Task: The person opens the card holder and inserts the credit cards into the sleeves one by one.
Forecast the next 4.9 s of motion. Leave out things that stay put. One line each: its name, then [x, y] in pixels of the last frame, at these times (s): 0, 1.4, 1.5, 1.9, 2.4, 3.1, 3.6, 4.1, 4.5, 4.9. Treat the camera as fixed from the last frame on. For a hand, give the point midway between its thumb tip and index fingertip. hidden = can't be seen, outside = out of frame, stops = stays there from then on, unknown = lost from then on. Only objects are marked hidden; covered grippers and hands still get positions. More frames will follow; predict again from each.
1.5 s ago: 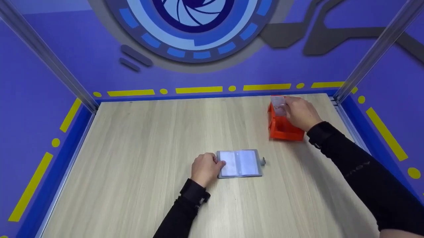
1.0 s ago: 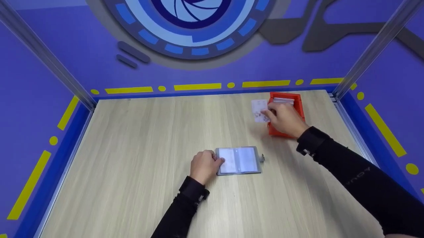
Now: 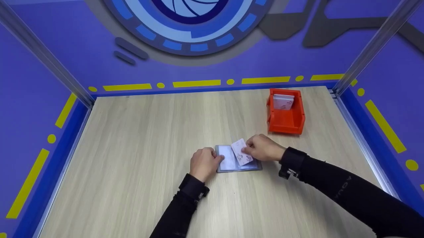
pale pink patterned credit card: [242, 152] [239, 154] [238, 154] [236, 155] [233, 156] [230, 156] [229, 157] stops
right hand: [249, 155] [246, 156] [246, 155] [244, 158] [246, 158] [242, 161] [240, 162] [239, 161] [237, 163] [240, 161]

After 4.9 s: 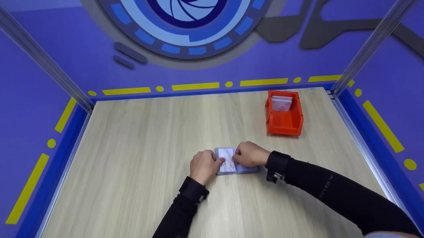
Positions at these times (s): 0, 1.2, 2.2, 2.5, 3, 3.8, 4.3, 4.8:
right hand: [240, 162] [248, 153] [250, 155] [251, 155] [248, 151] [243, 149] [230, 152] [228, 154]

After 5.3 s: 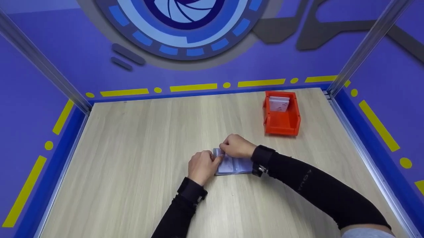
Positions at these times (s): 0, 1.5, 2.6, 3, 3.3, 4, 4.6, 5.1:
pale pink patterned credit card: hidden hidden [277, 104] [278, 104] [278, 104] [278, 104] [266, 105] [247, 132]
right hand: [227, 153] [273, 106] [285, 103] [285, 102] [286, 102] [283, 109] [271, 112] [254, 137]

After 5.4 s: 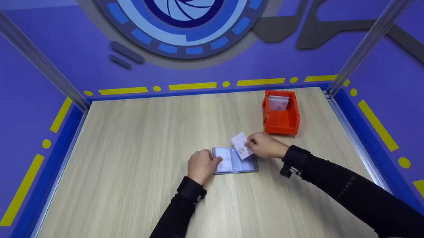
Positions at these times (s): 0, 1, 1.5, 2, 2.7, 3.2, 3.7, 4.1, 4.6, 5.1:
pale pink patterned credit card: [242, 145] [238, 156] [235, 158] [239, 155] [240, 156] [236, 157] [233, 158] [233, 158] [230, 159] [228, 159]
right hand: [251, 149] [248, 159] [245, 160] [249, 158] [249, 159] [246, 159] [244, 161] [244, 161] [242, 163] [241, 164]

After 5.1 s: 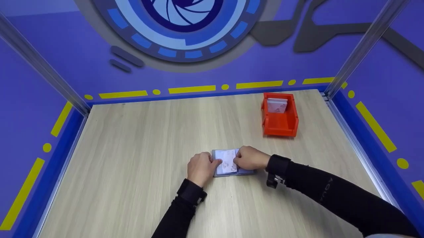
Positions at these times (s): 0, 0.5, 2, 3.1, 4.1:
right hand: [241, 166] [239, 166] [236, 165] [237, 164] [252, 144]

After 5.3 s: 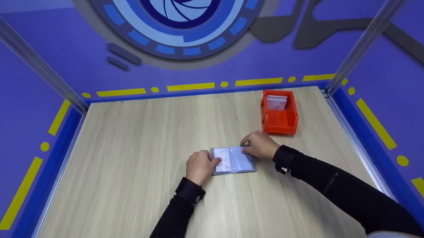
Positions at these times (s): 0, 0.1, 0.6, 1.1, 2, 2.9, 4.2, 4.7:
right hand: [243, 151] [244, 152] [247, 153] [245, 153] [230, 151] [222, 152] [260, 111] [275, 106]

